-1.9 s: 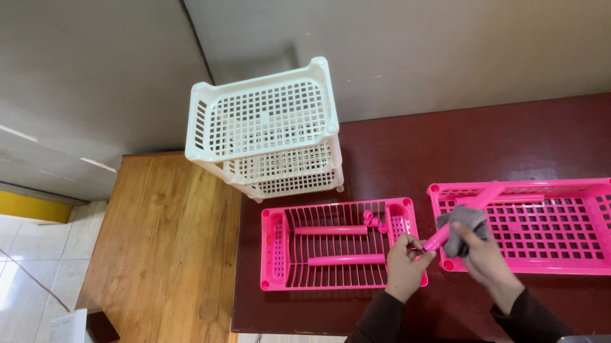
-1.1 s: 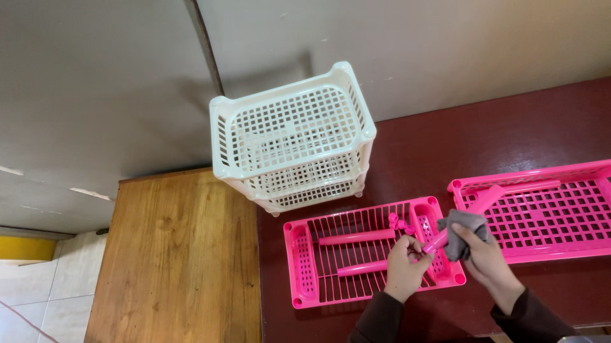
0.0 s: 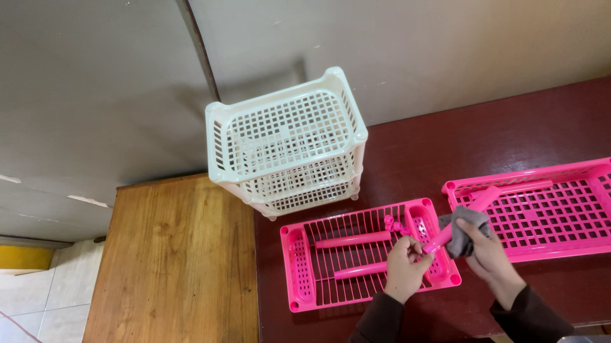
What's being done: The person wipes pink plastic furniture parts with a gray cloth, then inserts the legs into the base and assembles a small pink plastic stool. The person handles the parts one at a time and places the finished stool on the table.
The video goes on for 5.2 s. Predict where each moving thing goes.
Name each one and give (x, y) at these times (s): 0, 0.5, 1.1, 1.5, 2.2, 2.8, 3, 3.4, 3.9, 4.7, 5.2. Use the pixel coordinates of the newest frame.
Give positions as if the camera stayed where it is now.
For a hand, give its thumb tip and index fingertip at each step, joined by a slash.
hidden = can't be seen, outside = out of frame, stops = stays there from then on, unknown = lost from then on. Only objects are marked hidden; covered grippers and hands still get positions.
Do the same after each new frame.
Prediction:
gray cloth: (464, 229) (459, 234) (472, 235) (510, 214) (480, 231) (475, 234) (503, 211) (474, 231) (469, 236) (501, 212) (505, 210)
pink plastic leg tube: (460, 220) (466, 213) (483, 212) (495, 217) (496, 204) (493, 208) (493, 213) (486, 209) (484, 210) (488, 219) (491, 219)
left hand: (432, 257)/(419, 253) (440, 253)/(427, 252) (456, 254)/(442, 251) (456, 242)/(449, 234) (466, 241)/(461, 235) (464, 246)/(456, 238) (464, 251)/(456, 243) (461, 249)/(452, 243) (460, 249)/(451, 242) (461, 254)/(453, 247) (463, 255)/(456, 246)
right hand: (464, 222)/(459, 215) (456, 230)/(451, 219) (471, 229)/(462, 220) (507, 209)/(501, 203) (479, 227)/(467, 218) (472, 232)/(462, 225) (503, 202)/(497, 196) (474, 225)/(465, 217) (470, 232)/(463, 222) (501, 206)/(493, 199) (504, 203)/(499, 197)

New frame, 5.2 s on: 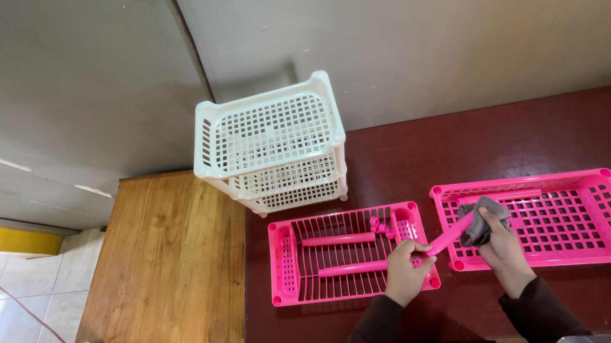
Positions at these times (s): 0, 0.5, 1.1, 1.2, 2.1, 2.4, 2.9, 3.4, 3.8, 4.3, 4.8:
gray cloth: (484, 218) (459, 233) (468, 226) (474, 223) (481, 220) (448, 242) (468, 226) (470, 223) (447, 241) (429, 245) (476, 222)
pink plastic leg tube: (463, 225) (456, 223) (454, 224) (457, 224) (462, 222) (463, 218) (454, 224) (453, 225) (452, 221) (435, 221) (438, 234)
left hand: (434, 259)/(428, 250) (427, 256)/(419, 251) (428, 257)/(419, 253) (430, 257)/(422, 250) (430, 254)/(422, 247) (430, 251)/(423, 245) (424, 255)/(415, 251) (423, 254)/(410, 253) (421, 255)/(407, 256) (412, 257)/(397, 256) (406, 262)/(393, 260)
right hand: (483, 211)/(479, 205) (459, 224)/(454, 217) (467, 218)/(459, 213) (474, 213)/(467, 208) (480, 212)/(473, 206) (444, 238)/(438, 228) (463, 220)/(456, 215) (467, 214)/(460, 210) (448, 232)/(441, 216) (427, 239)/(420, 229) (490, 209)/(475, 205)

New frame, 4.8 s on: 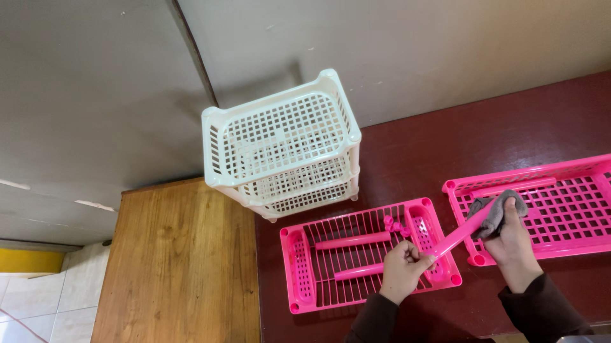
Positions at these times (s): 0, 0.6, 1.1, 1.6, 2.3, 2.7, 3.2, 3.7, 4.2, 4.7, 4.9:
gray cloth: (497, 212) (524, 214) (572, 212) (564, 208) (559, 198) (568, 195) (557, 191) (473, 215) (433, 228) (413, 239) (405, 243)
pink plastic leg tube: (468, 229) (511, 219) (527, 218) (521, 205) (522, 196) (523, 193) stops
pink plastic leg tube: (353, 241) (353, 241) (353, 241) (353, 241) (353, 241) (353, 241) (353, 241) (353, 241) (360, 241) (382, 222) (405, 218)
left hand: (430, 258)/(416, 257) (471, 252)/(453, 252) (492, 238)/(484, 239) (492, 217)/(485, 205) (497, 219)/(484, 196) (499, 218)/(482, 197) (453, 229)/(446, 212) (343, 255)/(333, 235) (331, 258)/(327, 238) (374, 257)/(371, 250) (400, 257)/(393, 245)
right hand: (513, 199)/(496, 195) (528, 202)/(518, 197) (565, 204)/(556, 200) (560, 204)/(560, 197) (561, 197)/(562, 182) (565, 187)/(578, 173) (549, 190)/(562, 179) (475, 209)/(467, 205) (440, 221)/(431, 219) (425, 226)/(412, 230) (410, 238)/(399, 235)

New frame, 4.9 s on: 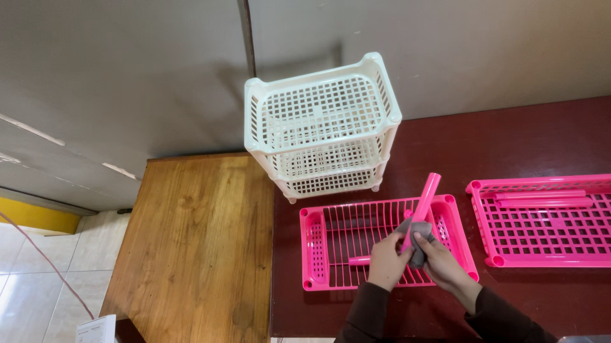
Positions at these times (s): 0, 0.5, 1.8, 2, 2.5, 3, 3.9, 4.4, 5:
gray cloth: (415, 239) (458, 222) (444, 230) (456, 223) (451, 228) (451, 233) (511, 211) (525, 213) (534, 216)
pink plastic leg tube: (421, 212) (456, 220) (456, 199) (466, 206) (463, 204) (466, 202) (503, 214) (529, 207) (546, 206)
left hand: (412, 249)/(406, 237) (426, 251)/(422, 244) (434, 238)/(428, 236) (439, 241)/(432, 239) (436, 242)/(429, 240) (436, 240)/(431, 238) (468, 249)/(459, 240) (492, 244)/(485, 237) (505, 241)/(498, 232)
right hand: (421, 234)/(411, 231) (463, 215)/(454, 210) (442, 227)/(440, 214) (458, 213)/(448, 211) (450, 220)/(440, 217) (448, 227)/(442, 218) (520, 199)/(509, 197) (531, 202)/(521, 199) (539, 206)/(525, 203)

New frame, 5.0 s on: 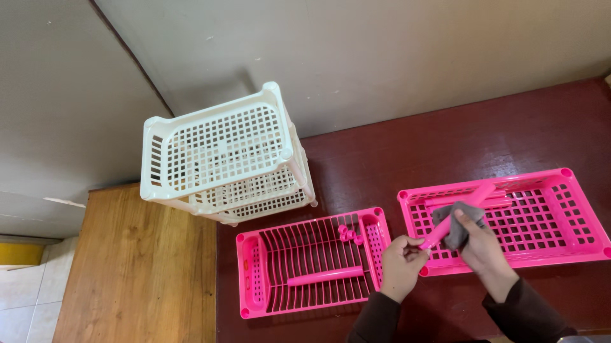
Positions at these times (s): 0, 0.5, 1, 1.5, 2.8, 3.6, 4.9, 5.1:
gray cloth: (458, 223) (450, 236) (466, 237) (491, 224) (472, 238) (498, 219) (505, 215) (483, 231)
pink plastic leg tube: (457, 217) (466, 210) (487, 209) (491, 216) (490, 210) (494, 218) stops
left hand: (428, 253)/(423, 244) (438, 248)/(432, 240) (455, 246)/(450, 238) (459, 246)/(454, 240) (464, 250)/(459, 243) (462, 252)/(458, 244) (461, 250)/(455, 244) (462, 246)/(460, 241)
right hand: (461, 213)/(451, 211) (450, 228)/(440, 223) (463, 229)/(456, 223) (490, 218)/(485, 211) (470, 228)/(461, 225) (501, 208)/(487, 211) (511, 202)/(502, 201) (484, 224)/(473, 223)

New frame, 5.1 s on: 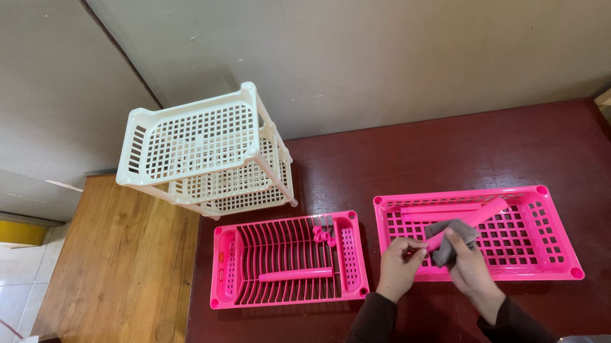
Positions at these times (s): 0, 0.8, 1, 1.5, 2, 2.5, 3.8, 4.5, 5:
gray cloth: (450, 239) (453, 233) (485, 218) (473, 222) (457, 227) (443, 240) (450, 240) (478, 230) (450, 241)
left hand: (425, 252)/(424, 247) (422, 254)/(414, 250) (423, 255)/(414, 248) (420, 255)/(416, 246) (419, 253)/(415, 244) (422, 252)/(412, 236) (428, 260)/(414, 251) (427, 262)/(414, 255) (418, 261)/(407, 254)
right hand: (451, 232)/(441, 230) (453, 225)/(444, 223) (488, 207)/(483, 204) (475, 210)/(468, 210) (458, 219)/(453, 216) (439, 233)/(438, 226) (448, 232)/(441, 226) (477, 218)/(470, 217) (450, 231)/(441, 230)

